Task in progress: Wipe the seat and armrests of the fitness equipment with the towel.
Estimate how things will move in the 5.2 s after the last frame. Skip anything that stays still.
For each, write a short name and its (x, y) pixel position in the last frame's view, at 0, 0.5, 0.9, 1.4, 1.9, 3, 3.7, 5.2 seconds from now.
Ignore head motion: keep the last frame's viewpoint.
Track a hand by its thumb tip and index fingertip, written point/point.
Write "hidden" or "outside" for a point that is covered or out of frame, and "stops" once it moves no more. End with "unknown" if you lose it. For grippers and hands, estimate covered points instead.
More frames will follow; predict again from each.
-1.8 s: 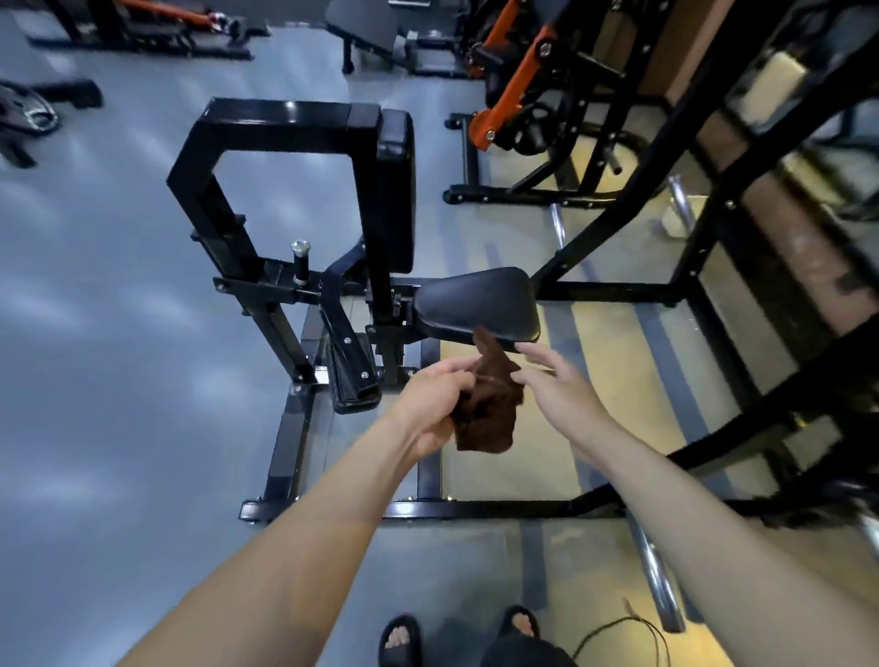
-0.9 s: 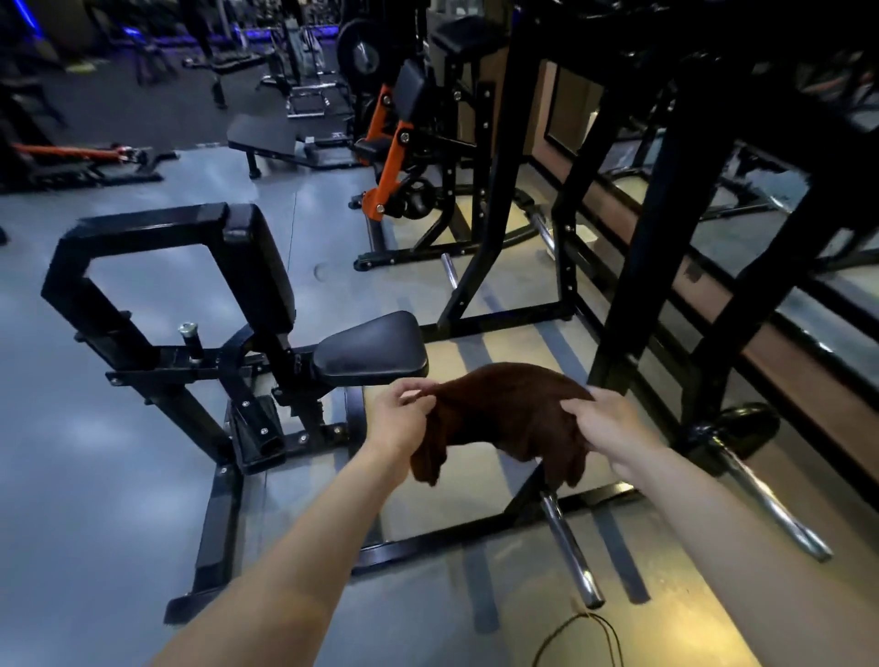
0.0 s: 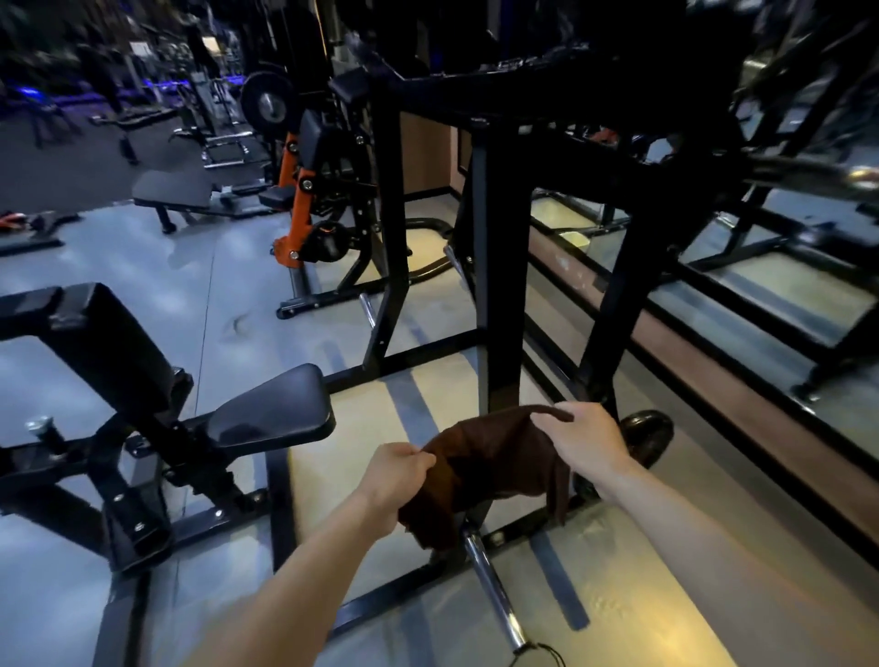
brown towel: (488, 468) (580, 453) (635, 429) (703, 405) (761, 350) (808, 271) (698, 231) (539, 171)
left hand: (427, 456)/(435, 469) (564, 424)/(563, 428) (624, 407)/(645, 399) (677, 377)/(685, 380) (770, 348)/(763, 329) (806, 271)/(794, 275) (690, 230)/(680, 237) (529, 173)/(517, 171)
right hand: (533, 410)/(527, 426) (576, 426)/(567, 439) (641, 410)/(609, 371) (700, 384)/(702, 378) (772, 362)/(735, 326) (807, 249)/(803, 258) (704, 214)/(702, 222) (549, 167)/(539, 163)

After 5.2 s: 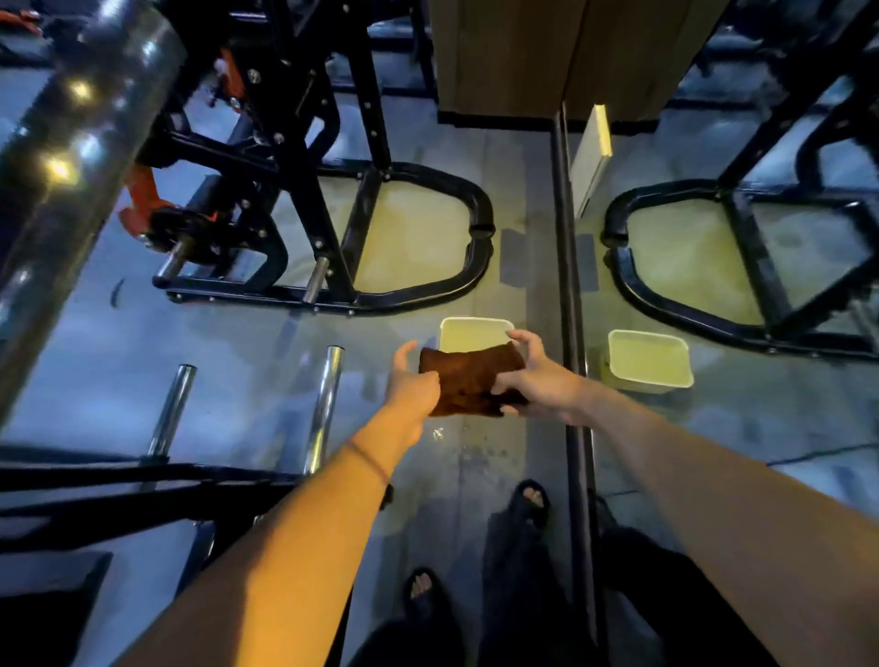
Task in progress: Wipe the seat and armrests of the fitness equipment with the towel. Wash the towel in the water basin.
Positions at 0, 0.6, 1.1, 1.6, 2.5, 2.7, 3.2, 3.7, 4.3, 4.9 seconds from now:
brown towel: (470, 381) (505, 302) (486, 300) (482, 335) (477, 350) (477, 350) (474, 341) stops
left hand: (434, 377)/(418, 340) (480, 294)/(480, 290) (466, 296)/(465, 294) (469, 338)/(467, 338) (463, 343)/(463, 346) (461, 344)/(464, 344) (459, 330)/(457, 329) (459, 337)/(461, 337) (460, 340)/(460, 345) (458, 344)/(458, 344)
right hand: (494, 393)/(499, 343) (526, 278)/(521, 291) (506, 293)/(505, 298) (497, 327)/(495, 333) (486, 337)/(486, 341) (485, 336)/(481, 339) (488, 323)/(483, 324) (488, 327)/(485, 326) stops

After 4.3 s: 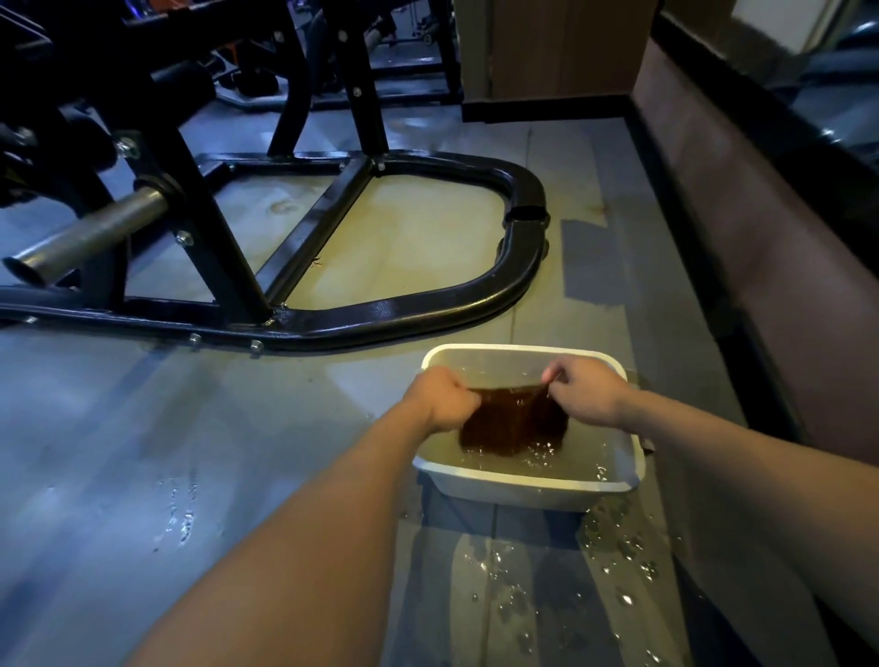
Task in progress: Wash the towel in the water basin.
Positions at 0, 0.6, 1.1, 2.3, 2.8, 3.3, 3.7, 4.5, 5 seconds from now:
brown towel: (512, 419) (512, 404) (508, 431) (510, 390) (506, 362) (499, 348) (526, 386) (507, 369) (531, 393)
left hand: (473, 401)/(472, 415) (468, 412)/(467, 413) (472, 442)/(470, 448) (467, 358)/(474, 364) (492, 320)/(488, 324) (486, 324)/(499, 341) (528, 424)/(523, 366) (520, 352)/(531, 382) (526, 413)/(531, 363)
right hand: (555, 385)/(542, 385) (540, 383)/(533, 377) (548, 421)/(539, 427) (546, 341)/(539, 348) (536, 312)/(512, 307) (537, 363)/(527, 341) (524, 392)/(525, 378) (524, 382)/(518, 324) (518, 424)/(533, 421)

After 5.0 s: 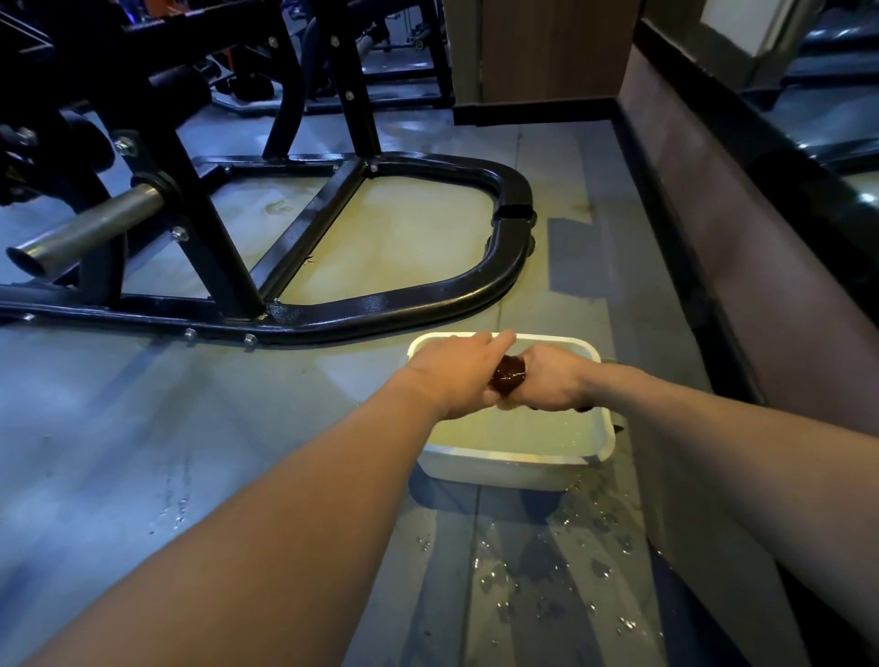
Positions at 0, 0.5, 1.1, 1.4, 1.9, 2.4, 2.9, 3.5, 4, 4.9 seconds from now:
brown towel: (508, 374) (486, 357) (518, 365) (514, 368) (490, 366) (503, 370) (497, 388) (481, 353) (509, 354) (485, 353)
left hand: (503, 392)/(508, 346) (517, 335)/(522, 377) (508, 391)/(507, 372) (509, 377)/(524, 346) (526, 355)/(520, 365) (493, 387)/(492, 371) (491, 387)/(495, 366) (496, 348)/(497, 362) (499, 379)/(495, 372) (466, 346)/(478, 322)
right hand: (496, 403)/(510, 401) (497, 379)/(495, 304) (522, 377)/(531, 379) (512, 397)/(519, 398) (508, 377)/(495, 303) (504, 382)/(513, 374) (490, 422)/(506, 422) (508, 372)/(500, 282) (519, 358)/(528, 367) (471, 391)/(487, 385)

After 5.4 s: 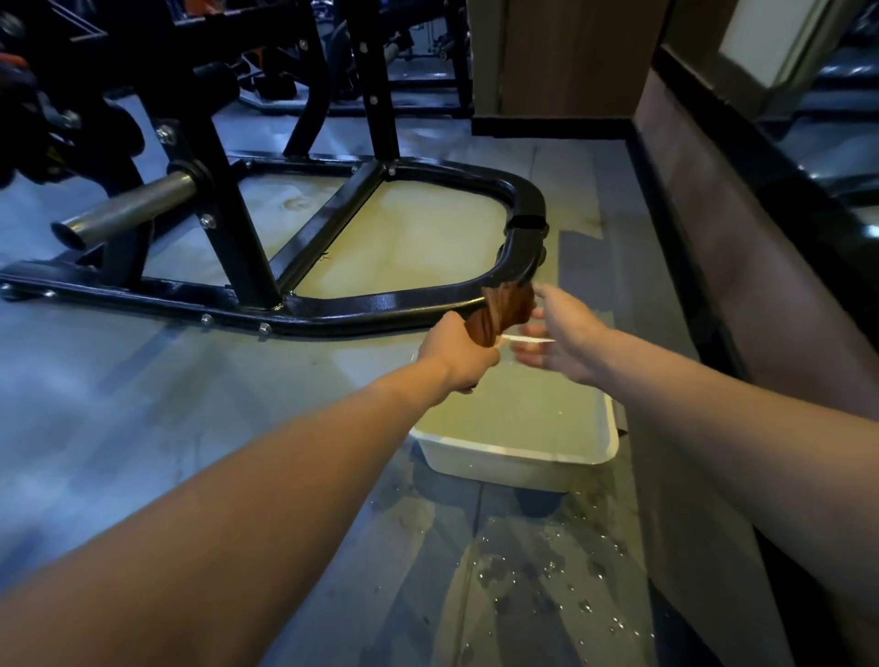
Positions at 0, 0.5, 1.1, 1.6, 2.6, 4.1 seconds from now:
brown towel: (494, 316) (548, 305) (485, 341) (460, 324) (462, 356) (467, 463)
left hand: (501, 355)/(480, 337) (509, 320)/(511, 317) (461, 281)/(445, 283) (431, 259)/(473, 296) (437, 316)/(435, 318) (459, 470)/(451, 438)
right hand: (529, 293)/(512, 314) (574, 285)/(558, 262) (474, 350)/(472, 355) (443, 339)/(454, 330) (488, 313)/(482, 322) (462, 475)/(482, 449)

